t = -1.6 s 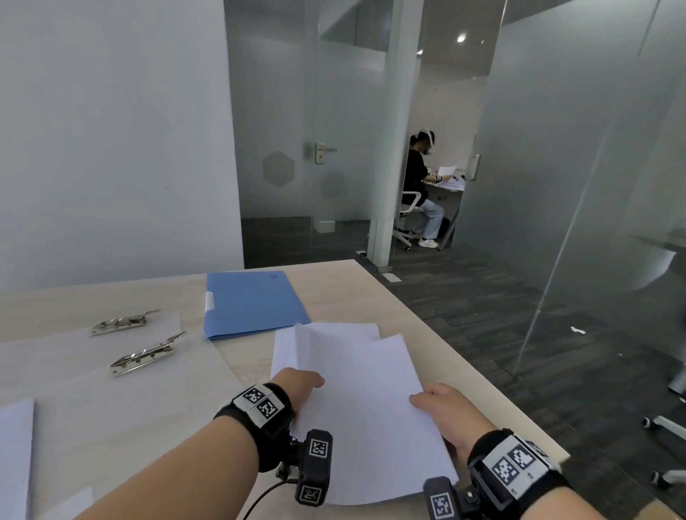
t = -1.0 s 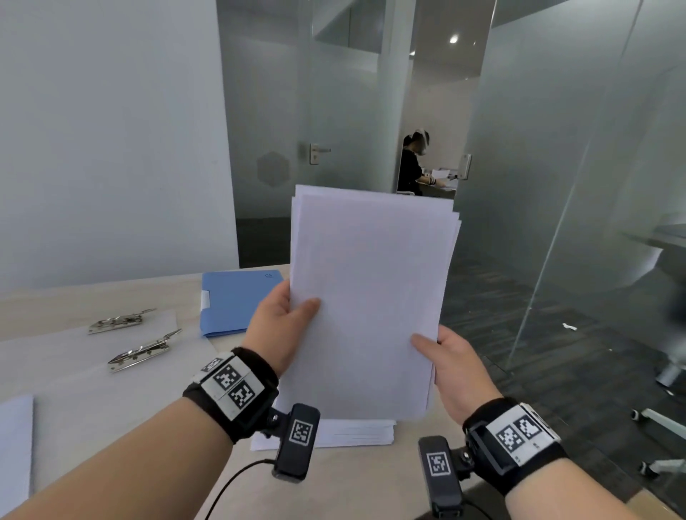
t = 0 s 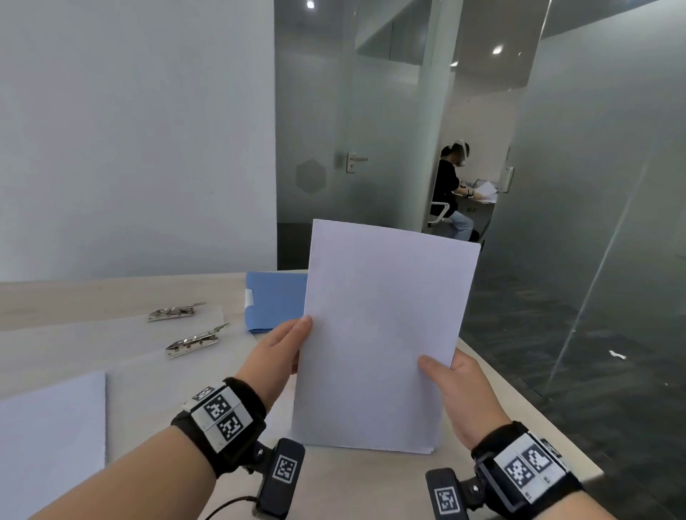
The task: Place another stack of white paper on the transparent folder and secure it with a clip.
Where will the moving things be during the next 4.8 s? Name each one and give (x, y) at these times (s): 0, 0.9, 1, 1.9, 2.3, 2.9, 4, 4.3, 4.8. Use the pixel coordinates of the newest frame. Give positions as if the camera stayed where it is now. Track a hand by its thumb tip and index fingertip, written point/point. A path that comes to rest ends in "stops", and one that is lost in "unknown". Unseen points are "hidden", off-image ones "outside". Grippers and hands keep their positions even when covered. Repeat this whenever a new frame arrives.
stack of white paper: (381, 338) (221, 428) (216, 441) (212, 445) (213, 446) (224, 443) (218, 448) stops
left hand: (308, 319)/(327, 329) (108, 426)/(115, 424) (100, 441)/(101, 438) (105, 419)/(105, 436) (108, 429)/(104, 420) (114, 431)/(110, 412) (109, 422)/(108, 411) stops
right hand: (423, 357)/(409, 347) (246, 425)/(231, 421) (246, 416)/(238, 424) (260, 397)/(252, 403) (257, 392)/(253, 396) (221, 337)/(219, 335) (193, 381)/(166, 360) (201, 385)/(194, 359) (254, 371)/(263, 359)

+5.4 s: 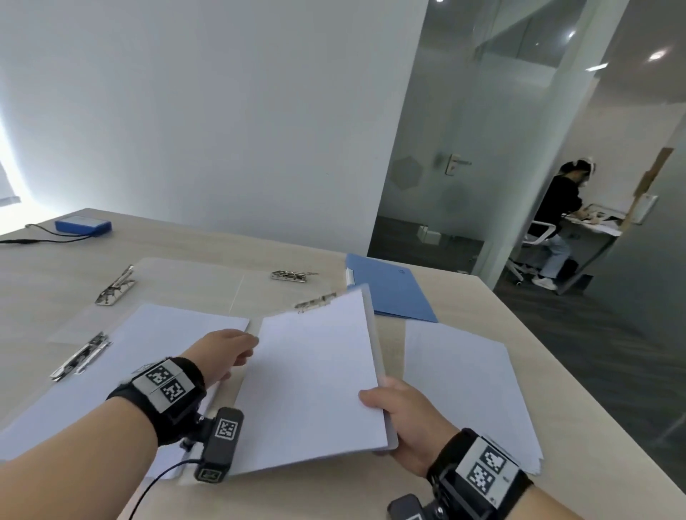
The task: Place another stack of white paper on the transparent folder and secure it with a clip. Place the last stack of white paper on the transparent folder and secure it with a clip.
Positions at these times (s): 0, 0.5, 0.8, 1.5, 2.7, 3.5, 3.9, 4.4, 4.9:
stack of white paper: (316, 381) (415, 316) (427, 330) hidden hidden hidden hidden hidden hidden
stack of white paper: (466, 384) (466, 384) (466, 384) (466, 384) (466, 384) (464, 387) (477, 390) (502, 350) (506, 355)
transparent folder with metal clips: (230, 386) (346, 303) (360, 308) (417, 322) (398, 280) stops
left hand: (256, 338)/(258, 345) (295, 337)/(288, 368) (311, 327)/(309, 335) (356, 333)/(362, 334) (352, 310)/(349, 310) (427, 410)/(406, 374) (429, 421)/(427, 391) (436, 353)/(419, 340) (461, 339)/(469, 330)
right hand: (359, 397)/(346, 389) (463, 365)/(451, 338) (482, 379)/(476, 355) (458, 344)/(446, 332) (459, 351)/(449, 348) (533, 409)/(533, 407) (536, 429)/(530, 430) (562, 408)/(550, 398) (557, 393)/(545, 379)

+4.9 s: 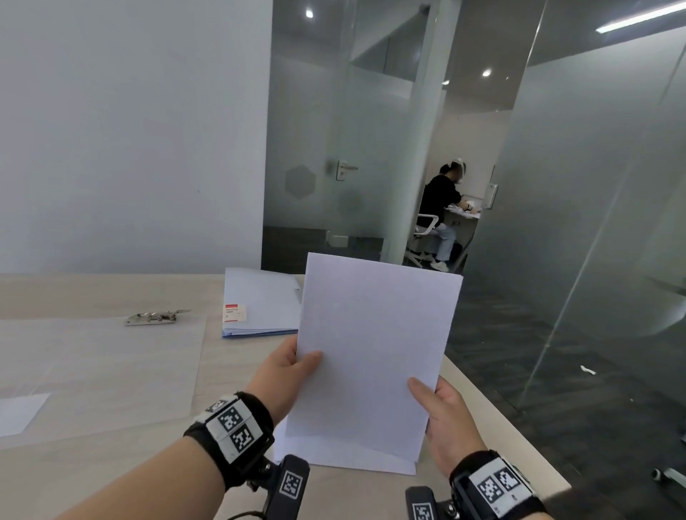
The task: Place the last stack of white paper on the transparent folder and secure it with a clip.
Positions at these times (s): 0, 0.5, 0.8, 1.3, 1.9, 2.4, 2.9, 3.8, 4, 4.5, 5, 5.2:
stack of white paper: (370, 354) (342, 362) (300, 361) (176, 344) outside outside outside outside outside outside outside outside
transparent folder with metal clips: (64, 372) (64, 372) (64, 372) (77, 437) outside (130, 389) stops
left hand: (317, 352)/(324, 340) (277, 352)/(290, 360) (133, 390)/(111, 386) (72, 519)/(109, 473) outside outside outside outside outside outside outside outside
right hand: (410, 382)/(401, 370) (382, 382)/(372, 376) (340, 378)/(332, 373) (232, 366)/(221, 362) (61, 440)/(47, 445) outside outside (46, 436)/(35, 427) (46, 435)/(35, 426) (45, 433)/(36, 422) (42, 432)/(31, 420) (45, 430)/(33, 416)

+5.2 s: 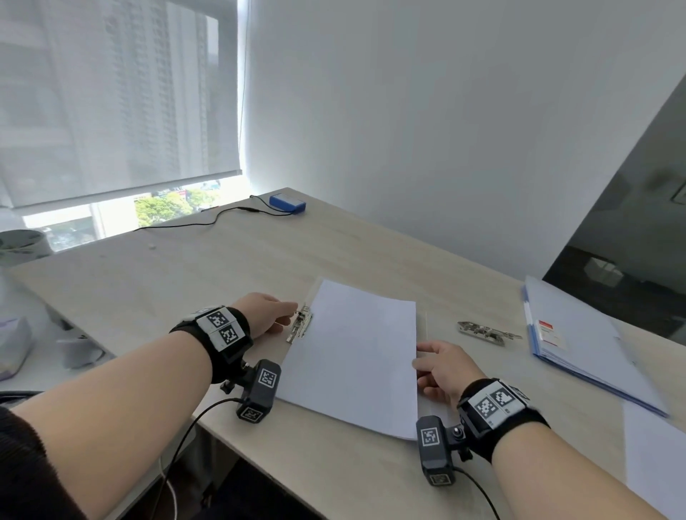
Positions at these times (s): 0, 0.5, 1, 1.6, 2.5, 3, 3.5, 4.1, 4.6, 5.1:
stack of white paper: (658, 456) (658, 456) (658, 456) (658, 456) outside hidden hidden outside outside (588, 490)
left hand: (296, 303)/(291, 317) (293, 332)/(290, 324) (291, 320)/(287, 322) (601, 473)/(604, 481) outside outside outside (683, 456)/(654, 452) (530, 415)/(520, 430) (442, 397)/(440, 389)
right hand: (415, 365)/(412, 350) (414, 364)/(411, 351) (430, 355)/(425, 352) outside outside outside outside outside outside (589, 464)/(587, 468)

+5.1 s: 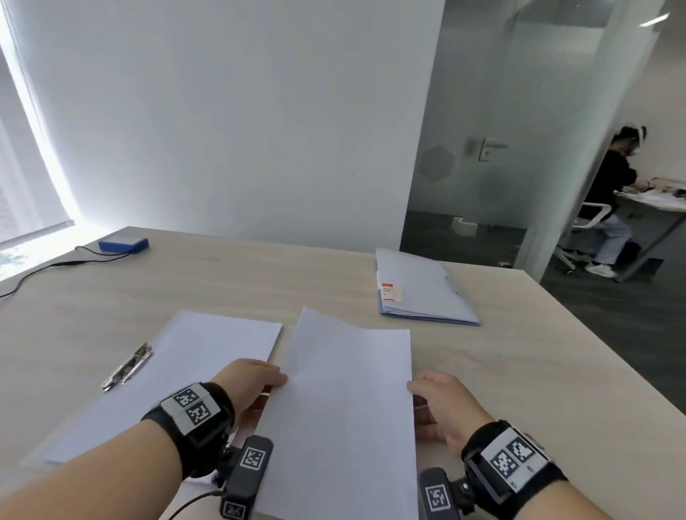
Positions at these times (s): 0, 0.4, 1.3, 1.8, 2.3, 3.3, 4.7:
left hand: (285, 383)/(284, 376) (283, 392)/(281, 388) (279, 372)/(281, 382) (281, 371)/(285, 370) (286, 372)/(287, 373) (306, 390)/(306, 345) (304, 397)/(301, 357)
right hand: (406, 387)/(404, 391) (409, 393)/(407, 398) (410, 387)/(407, 387) (409, 387)/(407, 387) (410, 380)/(405, 385) (413, 379)/(405, 379) (341, 345)/(329, 330)

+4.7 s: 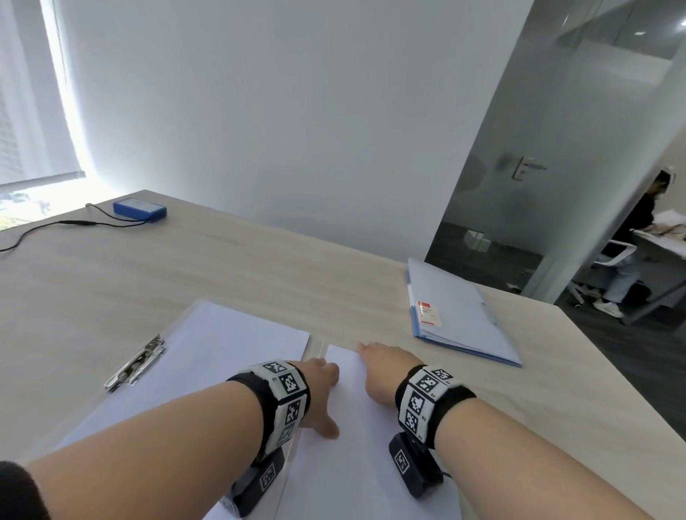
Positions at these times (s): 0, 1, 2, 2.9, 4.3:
stack of white paper: (198, 370) (198, 370) (216, 387) hidden hidden
stack of white paper: (359, 437) (359, 437) (378, 393) (424, 459) hidden
transparent folder with metal clips: (295, 429) (295, 429) (301, 397) (447, 371) (473, 323)
left hand: (337, 434)/(332, 381) (341, 434)/(334, 380) (370, 425)/(372, 410) (378, 498)/(375, 376) (463, 345)/(435, 312)
right hand: (378, 372)/(361, 349) (476, 434)/(465, 424) (468, 480)/(443, 447) (515, 475)/(501, 456) (537, 366)/(529, 377)

